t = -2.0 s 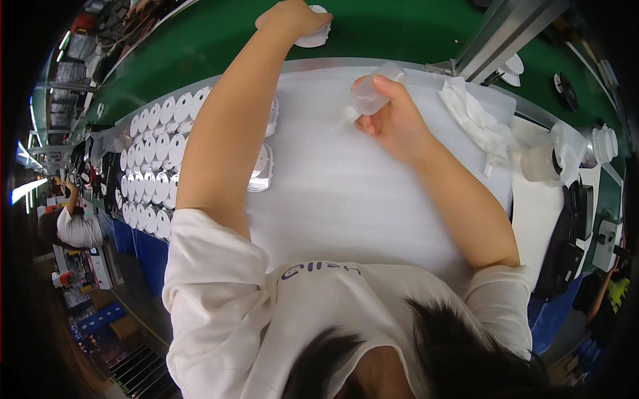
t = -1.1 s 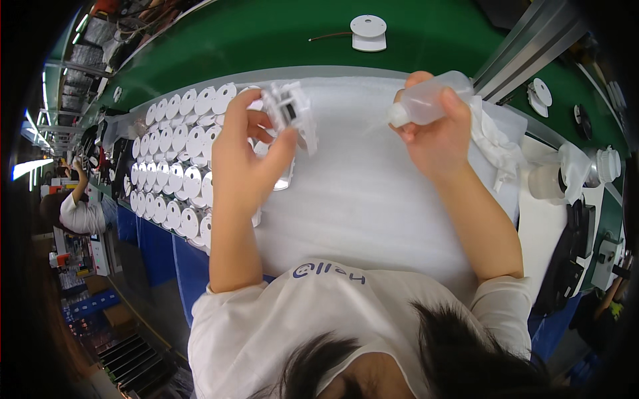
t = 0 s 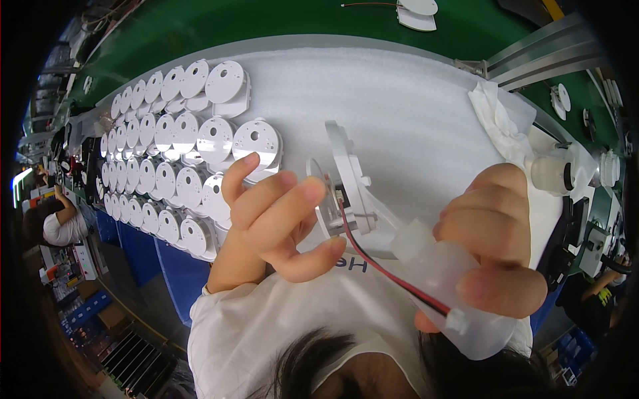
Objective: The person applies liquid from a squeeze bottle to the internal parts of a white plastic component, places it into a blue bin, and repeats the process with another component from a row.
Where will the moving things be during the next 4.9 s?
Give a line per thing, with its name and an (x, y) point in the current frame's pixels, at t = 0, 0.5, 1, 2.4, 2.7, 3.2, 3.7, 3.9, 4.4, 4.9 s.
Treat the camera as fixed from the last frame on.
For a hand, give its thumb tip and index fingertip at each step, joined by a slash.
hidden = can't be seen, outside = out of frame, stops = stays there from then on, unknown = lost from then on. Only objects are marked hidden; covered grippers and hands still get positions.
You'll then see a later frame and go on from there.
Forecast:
translucent squeeze bottle: (454, 289) (434, 298) (430, 297) (452, 83) (442, 76) (440, 71) (479, 95) (489, 214) (454, 283) (451, 297)
white plastic wired component: (339, 185) (325, 169) (323, 170) (326, 42) (347, 18) (534, 93) stops
white plastic wired component: (257, 145) (257, 145) (257, 145) (257, 145) (257, 145) (264, 152) (307, 181) (339, 169) (342, 186) (339, 181)
left hand: (326, 200)/(342, 247) (324, 190)/(310, 201) (337, 211)/(289, 144) (338, 64)/(282, 23) (369, 2)/outside (278, 150)/(238, 138) (326, 194)/(280, 124) (330, 206)/(314, 191) (349, 234)/(358, 252) (342, 216)/(358, 245)
right hand: (403, 324)/(479, 276) (399, 326)/(453, 294) (399, 328)/(444, 304) (469, 74)/(439, 73) (456, 62)/(431, 73) (457, 58)/(431, 65) (509, 95)/(464, 70) (491, 245)/(519, 157) (409, 327)/(480, 285) (410, 333)/(470, 293)

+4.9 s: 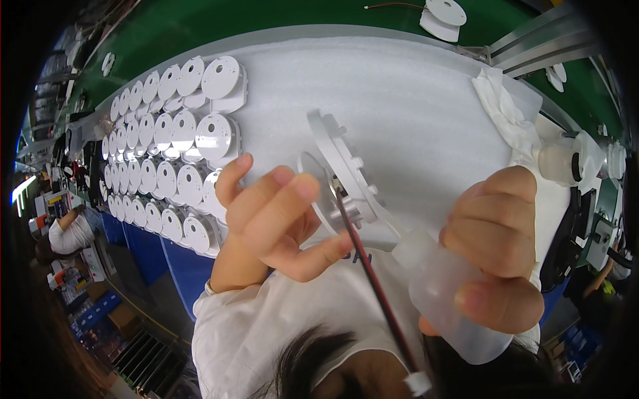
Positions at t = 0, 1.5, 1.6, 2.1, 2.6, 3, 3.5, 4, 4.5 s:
translucent squeeze bottle: (454, 297) (429, 280) (429, 280) (447, 61) (426, 49) (437, 52) (441, 52) (463, 60) (466, 279)
white plastic wired component: (337, 175) (316, 154) (314, 151) (306, 35) (331, 8) (545, 70) stops
white plastic wired component: (201, 234) (201, 234) (201, 234) (201, 234) (201, 234) (201, 234) (200, 229) (195, 175) (329, 165)
left hand: (343, 211)/(358, 241) (291, 204)/(283, 124) (284, 197)/(281, 123) (316, 47)/(265, 10) outside (206, 213)/(180, 207) (214, 231)/(183, 227) (233, 217)/(172, 131) (333, 206)/(326, 217)
right hand: (412, 333)/(475, 294) (401, 306)/(448, 278) (401, 305)/(449, 279) (470, 51)/(434, 52) (443, 34)/(420, 36) (454, 39)/(424, 45) (458, 37)/(423, 37) (484, 51)/(445, 40) (409, 334)/(494, 262)

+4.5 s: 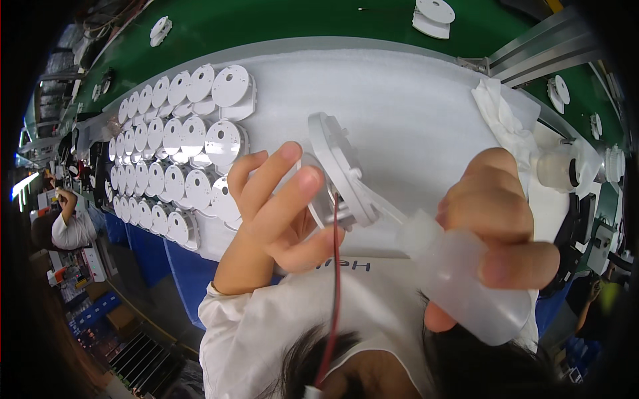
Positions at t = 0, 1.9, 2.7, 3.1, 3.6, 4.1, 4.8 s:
translucent squeeze bottle: (465, 279) (432, 276) (430, 277) (421, 104) (419, 83) (389, 75) (517, 180)
white plastic wired component: (337, 175) (330, 165) (295, 154) (310, 18) (423, 0) stops
white plastic wired component: (161, 31) (161, 31) (161, 31) (161, 31) (207, 10) (225, 4) (275, 161)
left hand: (340, 214)/(335, 224) (348, 208)/(294, 129) (294, 211)/(267, 127) (323, 34)/(270, 11) outside outside (303, 198)/(225, 180)
right hand: (413, 333)/(490, 262) (400, 303)/(450, 274) (398, 296)/(448, 267) (449, 81)/(400, 98) (434, 62)/(402, 74) (397, 57)/(374, 77) (448, 200)/(511, 134)

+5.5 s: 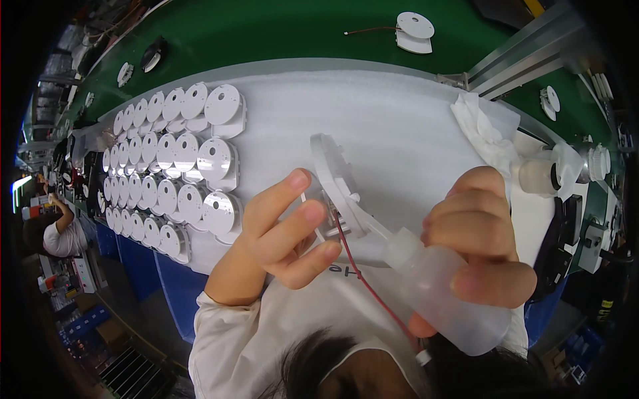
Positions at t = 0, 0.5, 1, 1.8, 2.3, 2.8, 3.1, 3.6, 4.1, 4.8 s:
translucent squeeze bottle: (449, 294) (440, 298) (431, 302) (470, 293) (450, 302) (436, 309) (428, 300) (427, 294) (427, 291) (396, 102)
white plastic wired component: (334, 188) (332, 185) (316, 180) (342, 184) (337, 187) (325, 178) (324, 185) (314, 181) (291, 169) (368, 28)
left hand: (330, 222)/(333, 241) (334, 222)/(336, 237) (320, 212)/(315, 210) (339, 218)/(338, 233) (337, 224)/(329, 229) (341, 218)/(295, 163) (340, 229)/(293, 151) (314, 241)/(289, 147) (261, 200)/(271, 141) (375, 27)/(343, 14)
right hand: (403, 338)/(471, 279) (402, 331)/(457, 287) (398, 335)/(457, 292) (409, 350)/(480, 260) (408, 350)/(466, 285) (404, 346)/(451, 306) (398, 341)/(449, 297) (400, 334)/(443, 292) (396, 321)/(443, 270) (413, 78)/(382, 100)

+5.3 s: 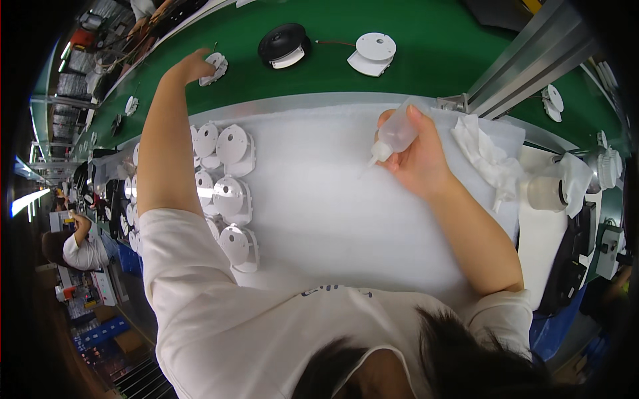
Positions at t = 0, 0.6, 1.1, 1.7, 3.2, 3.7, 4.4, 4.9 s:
translucent squeeze bottle: (399, 130) (416, 129) (437, 328) (418, 317) (404, 311) (413, 324) (403, 323) (399, 315)
white plastic wired component: (213, 68) (224, 106) (325, 207) (345, 222) (341, 219) (334, 217) (336, 223) (312, 207)
left hand: (212, 71)/(208, 49) (240, 139)/(194, 84) (326, 236)/(317, 251) (335, 241)/(332, 258) (338, 246)/(308, 218) (347, 264)/(298, 195) (323, 270)/(309, 193) (271, 242)/(295, 184)
right hand: (413, 105)/(382, 128) (429, 113)/(391, 126) (396, 374)/(454, 314) (375, 355)/(423, 303) (377, 346)/(417, 311) (395, 360)/(420, 332) (389, 353)/(410, 330) (382, 343)/(411, 317)

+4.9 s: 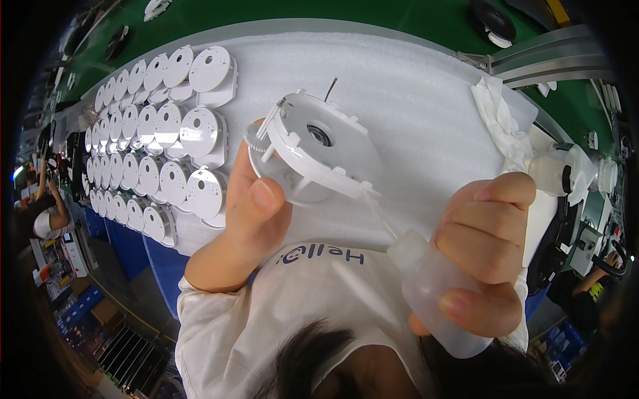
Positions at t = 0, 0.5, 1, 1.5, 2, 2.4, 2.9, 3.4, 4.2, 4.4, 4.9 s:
translucent squeeze bottle: (439, 294) (446, 86) (425, 66) (419, 70) (414, 62) (515, 92) (495, 315) (471, 314) (450, 309) (443, 308) (443, 306)
white plastic wired component: (312, 148) (220, 115) outside outside stops
white plastic wired component: (157, 8) (157, 8) (157, 8) outside outside (250, 130) (342, 177) (333, 179) (321, 163) (322, 157) (324, 159)
left hand: (265, 192)/(289, 118) (234, 156)/(197, 67) outside (185, 4)/outside outside (295, 188)/(176, 127) (348, 225)/(356, 256) (346, 231)/(358, 259) (327, 199)/(319, 216) (335, 194)/(302, 183) (342, 221)/(283, 133)
right hand: (413, 328)/(460, 298) (471, 74)/(432, 66) (442, 49)/(409, 60) (439, 51)/(404, 64) (438, 44)/(400, 55) (545, 110)/(497, 57) (443, 362)/(523, 308) (421, 360)/(494, 308) (414, 344)/(467, 306) (406, 334)/(459, 301) (410, 335)/(459, 308)

